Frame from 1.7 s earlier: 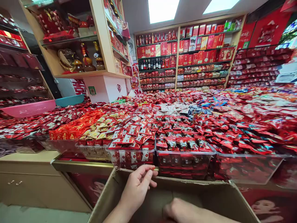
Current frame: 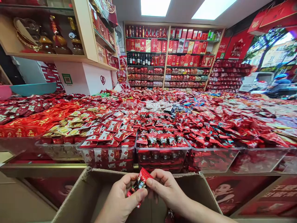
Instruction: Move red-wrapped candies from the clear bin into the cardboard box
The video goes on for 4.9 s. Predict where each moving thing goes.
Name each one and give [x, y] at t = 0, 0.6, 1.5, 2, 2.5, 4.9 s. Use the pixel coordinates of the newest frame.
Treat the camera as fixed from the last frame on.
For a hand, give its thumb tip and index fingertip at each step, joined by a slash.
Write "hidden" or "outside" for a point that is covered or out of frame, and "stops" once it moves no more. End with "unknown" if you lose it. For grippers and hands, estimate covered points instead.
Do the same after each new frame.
red and black wrapped candy: [141, 183] [145, 177] hidden hidden hidden hidden
left hand: [148, 188]/[146, 177] [144, 184]/[143, 171] [129, 166]/[129, 164] [128, 167]/[128, 165] [129, 168]/[130, 165] [148, 193]/[148, 177]
right hand: [147, 180]/[148, 186] [153, 169]/[152, 177] [174, 116]/[177, 118] [173, 120]/[175, 119] [175, 121]/[177, 121] [145, 187]/[143, 187]

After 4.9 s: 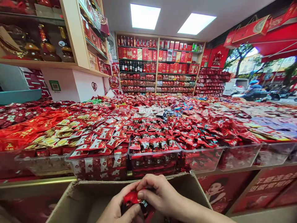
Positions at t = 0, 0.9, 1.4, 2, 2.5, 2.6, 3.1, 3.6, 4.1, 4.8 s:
red and black wrapped candy: [145, 207] [141, 187] [142, 186] [149, 151] [153, 133] [153, 133] hidden hidden hidden hidden
red and black wrapped candy: [130, 200] [122, 190] [125, 189] [117, 175] [118, 180] [117, 180] [117, 188] [123, 193] [128, 185] [132, 184]
left hand: [142, 201]/[143, 184] [137, 189]/[135, 177] [141, 189]/[138, 178] [127, 174]/[126, 172] [128, 178]/[129, 175] [129, 179]/[129, 176] [113, 171]/[128, 166] [121, 177]/[134, 171] [135, 191]/[128, 167] [129, 185]/[122, 167]
right hand: [139, 194]/[137, 194] [146, 179]/[147, 176] [143, 195]/[145, 183] [161, 151]/[155, 151] [155, 135]/[155, 137] [155, 136]/[155, 139] [141, 165]/[136, 167] [132, 182]/[129, 188] [137, 171]/[137, 181] [138, 190]/[141, 182]

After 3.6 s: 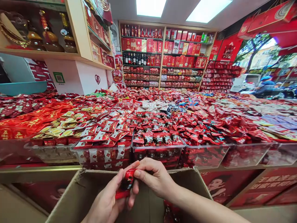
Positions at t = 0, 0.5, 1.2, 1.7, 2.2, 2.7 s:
red and black wrapped candy: [127, 183] [131, 175] [136, 175] [131, 174] [132, 172] hidden
left hand: [125, 168]/[137, 163] [138, 181]/[132, 158] [132, 175]/[126, 158] [128, 170]/[125, 155] [118, 160]/[121, 154] [120, 165]/[121, 162]
right hand: [136, 173]/[133, 178] [140, 163]/[140, 172] [142, 180]/[144, 173] [138, 181]/[144, 178] [145, 176]/[140, 174] [145, 128]/[146, 130]

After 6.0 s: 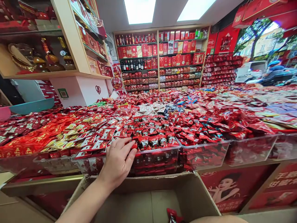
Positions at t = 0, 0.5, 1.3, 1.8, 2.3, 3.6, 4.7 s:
red and black wrapped candy: hidden hidden [134, 191] [133, 173] [134, 172] [151, 112] hidden
left hand: [135, 151]/[137, 142] [139, 155]/[144, 146] [133, 173]/[131, 188] [125, 166]/[131, 177] [136, 176]/[134, 163] [131, 174]/[133, 174] [130, 175]/[134, 175]

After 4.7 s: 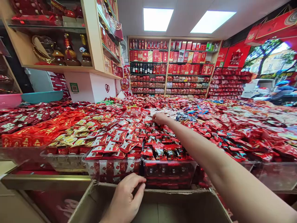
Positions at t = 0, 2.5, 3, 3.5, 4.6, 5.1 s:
left hand: [144, 184]/[148, 185] [147, 189]/[150, 191] [146, 189]/[150, 190] [142, 182]/[149, 186] [153, 185]/[149, 199] [148, 182]/[146, 191]

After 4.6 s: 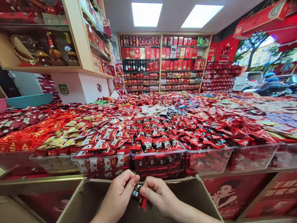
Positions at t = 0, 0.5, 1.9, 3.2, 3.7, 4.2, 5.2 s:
left hand: [139, 177]/[136, 189] [134, 174]/[134, 182] [120, 169]/[121, 176] [121, 170]/[122, 176] [123, 169]/[122, 175] [122, 173]/[125, 180] [130, 171]/[136, 175]
right hand: [141, 188]/[144, 197] [138, 201]/[140, 186] [145, 129]/[140, 130] unknown

